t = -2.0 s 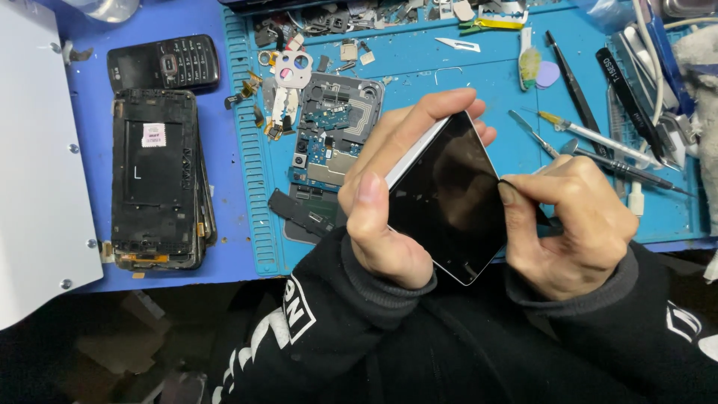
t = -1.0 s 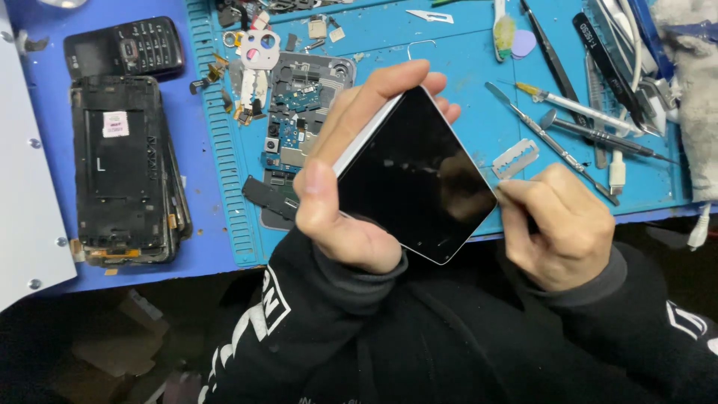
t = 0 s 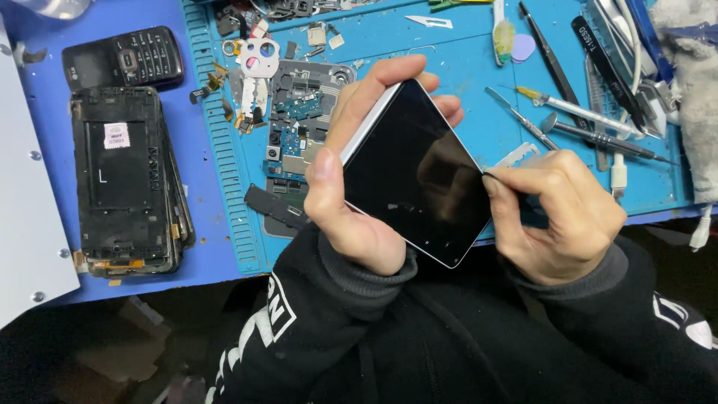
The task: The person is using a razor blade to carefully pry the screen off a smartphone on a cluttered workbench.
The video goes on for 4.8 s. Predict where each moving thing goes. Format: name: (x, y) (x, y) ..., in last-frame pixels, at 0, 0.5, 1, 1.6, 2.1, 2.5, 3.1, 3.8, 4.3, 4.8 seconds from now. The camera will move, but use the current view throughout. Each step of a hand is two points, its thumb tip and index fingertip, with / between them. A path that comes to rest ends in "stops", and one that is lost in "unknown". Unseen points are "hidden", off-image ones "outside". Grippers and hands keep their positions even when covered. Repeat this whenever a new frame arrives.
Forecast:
white-edged smartphone with black screen: (417, 174) (415, 175) (407, 180) (410, 197) (408, 200) (409, 211) (409, 204) (424, 185) stops
thin black pry tool: (522, 202) (516, 199) (496, 178) (496, 155) (486, 147) (489, 158) (493, 179) (515, 186) (514, 198) (512, 203)
left hand: (314, 149)/(415, 81) (324, 152)/(416, 84) (323, 151)/(420, 87) (315, 160)/(421, 67) (311, 150)/(414, 64) (316, 164)/(418, 74) (307, 156)/(415, 67) (321, 150)/(420, 77) (331, 157)/(421, 83) (334, 159)/(425, 86)
right hand: (492, 174)/(499, 173) (489, 169)/(494, 168) (474, 143)/(475, 143) (464, 107)/(472, 110) (454, 118)/(461, 107) (462, 123)/(463, 118) (477, 149)/(482, 143) (490, 164)/(495, 141) (483, 167)/(495, 169) (480, 164)/(490, 167)

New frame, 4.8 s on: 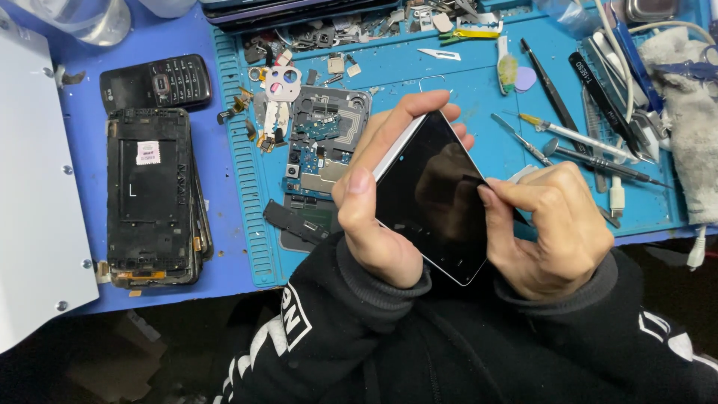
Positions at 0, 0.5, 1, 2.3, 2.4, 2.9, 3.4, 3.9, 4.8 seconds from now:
white-edged smartphone with black screen: (436, 196) (441, 199) (440, 201) (435, 203) (435, 205) (435, 229) (437, 236) (439, 241) (432, 213)
thin black pry tool: (518, 218) (528, 211) (524, 212) (509, 196) (508, 190) (498, 183) (510, 194) (513, 201) (510, 181)
left hand: (360, 169)/(438, 108) (360, 169)/(444, 112) (361, 173)/(444, 116) (363, 176)/(444, 122) (365, 181)/(443, 123) (371, 202)/(447, 112) (358, 196)/(446, 111) (356, 196)/(449, 118) (346, 171)/(437, 113)
right hand: (487, 181)/(497, 183) (508, 175)/(516, 180) (495, 181)/(508, 183) (482, 162)/(491, 160) (482, 153)/(490, 153) (475, 133)/(481, 132) (481, 156)/(489, 150) (485, 163)/(496, 158) (491, 164)/(500, 162)

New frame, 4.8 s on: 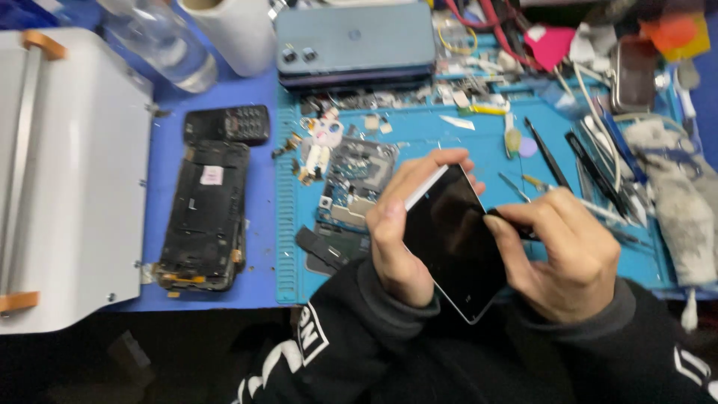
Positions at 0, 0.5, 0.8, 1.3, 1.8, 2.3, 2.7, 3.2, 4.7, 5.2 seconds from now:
white-edged smartphone with black screen: (455, 242) (453, 238) (450, 238) (449, 236) (449, 238) (451, 237) (453, 231) (446, 231) (450, 227) (453, 226)
thin black pry tool: (518, 229) (517, 235) (514, 237) (516, 248) (520, 261) (527, 273) (532, 282) (560, 265) (522, 257) (522, 256)
left hand: (394, 201)/(461, 169) (393, 195)/(454, 168) (391, 198)/(453, 172) (391, 203)/(455, 176) (394, 206)/(453, 178) (395, 206)/(457, 180) (395, 203)/(455, 175) (378, 196)/(437, 169) (391, 195)/(449, 166) (395, 197)/(455, 167)
right hand: (503, 215)/(510, 213) (494, 217)/(497, 214) (492, 222)/(496, 216) (497, 223)/(494, 216) (498, 234)/(496, 226) (508, 246)/(504, 239) (514, 254)/(511, 244) (574, 244)/(566, 245) (500, 245)/(510, 233) (501, 246)/(513, 236)

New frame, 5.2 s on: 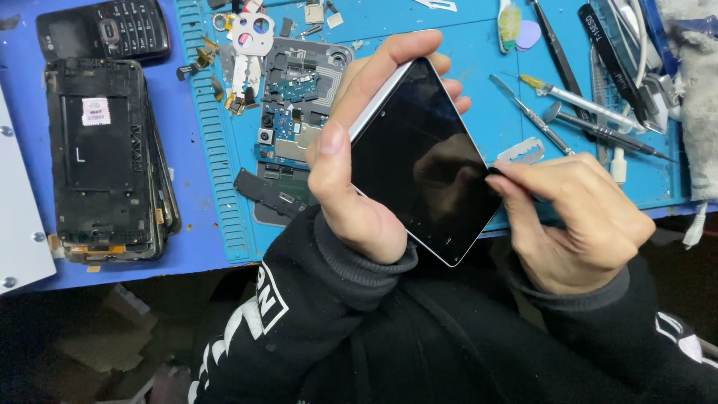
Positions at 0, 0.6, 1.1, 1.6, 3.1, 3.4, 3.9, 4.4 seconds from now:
white-edged smartphone with black screen: (426, 162) (426, 162) (425, 163) (424, 165) (427, 220) (431, 219) (437, 225) (432, 219)
thin black pry tool: (518, 184) (517, 184) (521, 187) (525, 193) (520, 155) (523, 157) (521, 183) (523, 196)
left hand: (329, 126)/(430, 62) (332, 126)/(427, 63) (330, 127)/(426, 63) (333, 131)/(429, 69) (329, 168)/(446, 67) (343, 165)/(451, 67) (340, 163)/(456, 72) (332, 160)/(443, 69)
right hand: (491, 171)/(508, 160) (490, 172)/(505, 157) (492, 171)/(506, 157) (490, 166)/(504, 160) (478, 121)/(491, 109) (480, 111)/(499, 109) (488, 138)/(502, 136) (491, 163)/(501, 157)

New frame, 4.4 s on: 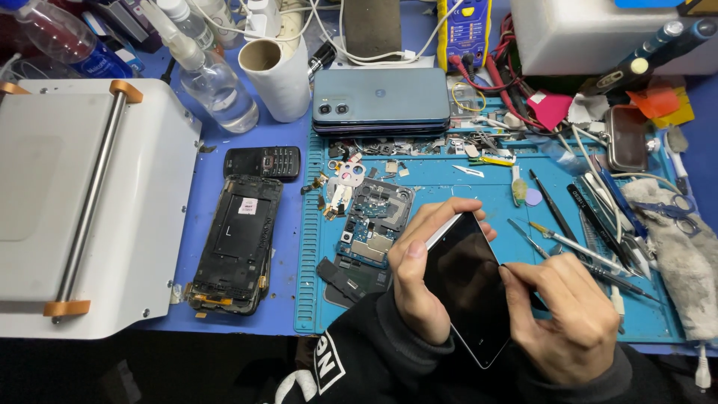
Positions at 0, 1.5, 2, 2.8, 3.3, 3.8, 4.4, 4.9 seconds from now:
white-edged smartphone with black screen: (469, 287) (473, 271) (471, 274) (471, 273) (469, 273) (466, 276) (464, 276) (464, 297)
thin black pry tool: (533, 295) (539, 296) (549, 300) (545, 304) (541, 303) (537, 307) (527, 290) (518, 279)
left hand: (415, 241)/(474, 207) (422, 238)/(472, 213) (421, 239)/(472, 216) (425, 236)/(470, 216) (423, 245)/(471, 219) (418, 245)/(472, 222) (420, 248)/(474, 224) (419, 258)/(473, 220)
right hand: (509, 271)/(514, 265) (517, 283)/(527, 280) (533, 275)/(522, 260) (519, 281)/(521, 270) (513, 283)/(518, 272) (511, 281)/(515, 276) (505, 261)/(507, 253) (491, 248)/(496, 243)

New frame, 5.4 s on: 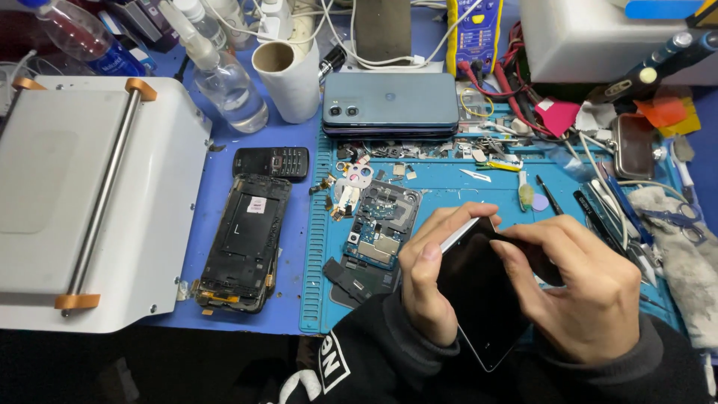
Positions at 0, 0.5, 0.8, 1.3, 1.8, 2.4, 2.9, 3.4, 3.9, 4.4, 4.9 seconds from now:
white-edged smartphone with black screen: (479, 292) (479, 280) (477, 280) (476, 278) (479, 277) (483, 276) (485, 276) (483, 269) (486, 272) (474, 262) (470, 258)
thin black pry tool: (534, 257) (530, 265) (527, 270) (529, 276) (538, 296) (543, 311) (549, 325) (553, 333) (558, 345) (569, 330) (559, 332)
left hand: (434, 247)/(488, 212) (430, 244)/(483, 219) (432, 247)/(484, 219) (430, 247)/(483, 221) (433, 247)/(484, 224) (434, 245)/(484, 220) (437, 244)/(483, 218) (438, 242)/(482, 214) (440, 246)/(483, 215) (408, 227)/(467, 209) (387, 209)/(463, 188)
right hand: (506, 243)/(513, 229) (504, 239)/(507, 230) (498, 236)/(500, 231) (507, 248)/(504, 238) (517, 271)/(516, 265) (523, 287)/(520, 278) (529, 300)/(526, 291) (531, 308)/(528, 299) (537, 321)/(534, 311) (545, 319)/(555, 300) (532, 311)/(540, 306)

